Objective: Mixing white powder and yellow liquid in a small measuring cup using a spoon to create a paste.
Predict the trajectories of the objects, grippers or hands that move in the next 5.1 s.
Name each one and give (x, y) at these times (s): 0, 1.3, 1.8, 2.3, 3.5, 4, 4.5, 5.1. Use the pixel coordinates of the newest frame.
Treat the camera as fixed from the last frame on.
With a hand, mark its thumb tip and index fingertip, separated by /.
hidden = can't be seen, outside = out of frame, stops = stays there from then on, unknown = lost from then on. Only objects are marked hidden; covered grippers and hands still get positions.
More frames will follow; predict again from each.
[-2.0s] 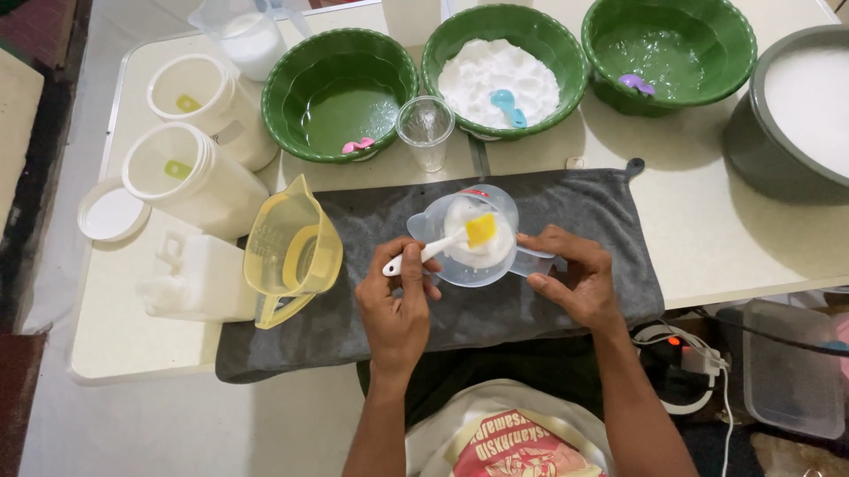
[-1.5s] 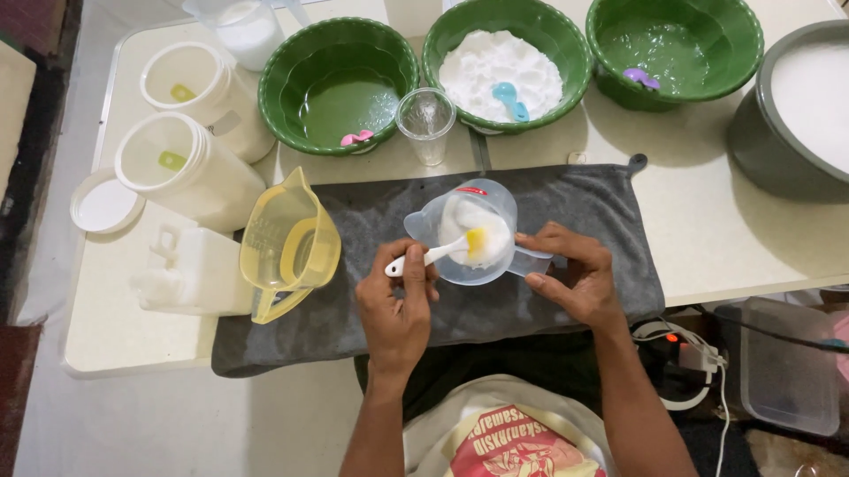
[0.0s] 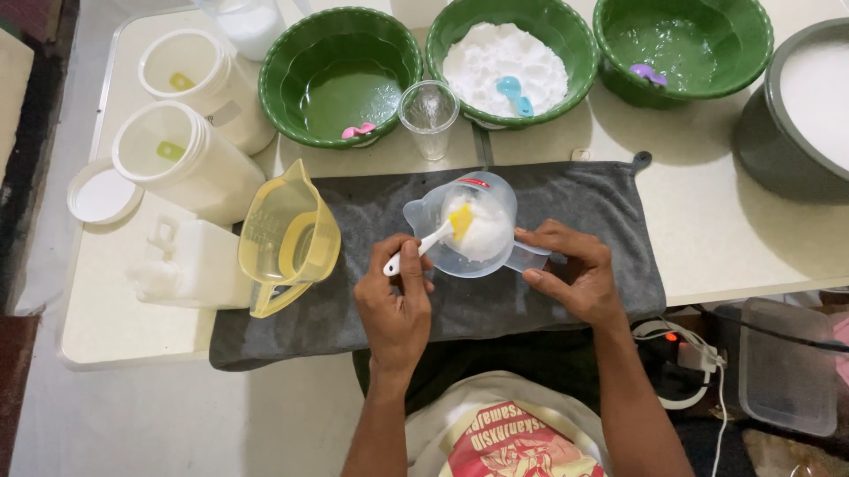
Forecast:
white-handled spatula with yellow head: (431, 240) (451, 249) (435, 248) (427, 230) (457, 239) (489, 208) (496, 199) (478, 195)
small clear plastic measuring cup: (471, 225) (472, 224) (471, 223) (471, 222) (475, 216) (483, 199) (497, 184) (502, 196)
left hand: (405, 245)/(421, 246) (425, 256)/(440, 258) (407, 250)/(421, 253) (408, 247)/(411, 241) (450, 245)/(449, 247) (497, 205)/(492, 208) (504, 193)/(509, 187) (485, 180)/(483, 179)
right hand: (518, 269)/(513, 235) (517, 270)/(513, 236) (516, 271)/(512, 235) (516, 271)/(511, 235) (521, 263)/(516, 225) (531, 248)/(530, 211) (534, 229)/(539, 194) (548, 226)/(543, 195)

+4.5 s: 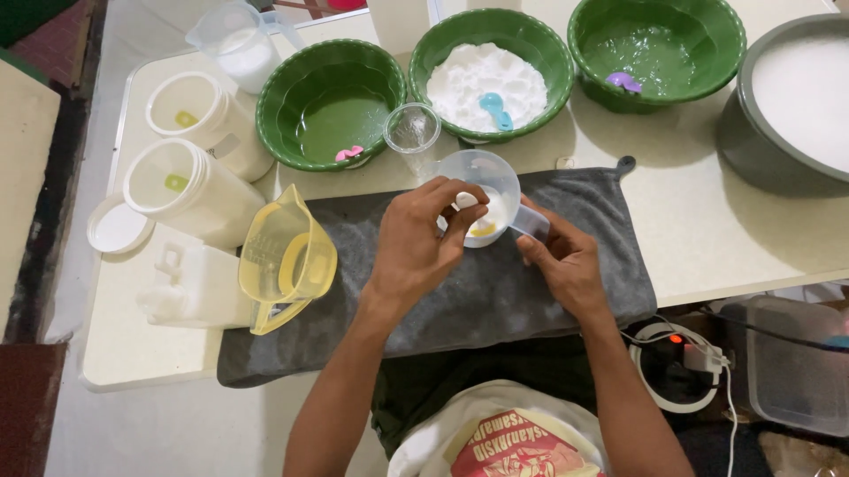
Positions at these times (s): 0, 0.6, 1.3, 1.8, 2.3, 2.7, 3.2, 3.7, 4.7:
white-handled spatula with yellow head: (475, 213) (460, 210) (489, 209) (466, 179) (471, 188) (462, 201) (461, 197) (474, 221) (443, 236)
small clear plastic measuring cup: (479, 199) (484, 209) (490, 211) (485, 210) (485, 210) (485, 210) (482, 217) (478, 225) (466, 232)
left hand: (482, 208)/(486, 202) (466, 196)/(463, 195) (494, 198)/(496, 195) (469, 184)/(467, 186) (478, 176)/(477, 175) (462, 188)/(462, 188) (463, 182)/(465, 179) (477, 216)/(482, 212) (442, 222)/(445, 225)
right hand: (522, 239)/(524, 205) (534, 236)/(528, 205) (540, 226)/(530, 200) (537, 229)/(521, 213) (557, 228)/(553, 201) (569, 231)/(547, 211) (524, 238)/(524, 245) (518, 252)/(520, 253) (509, 271)/(512, 262)

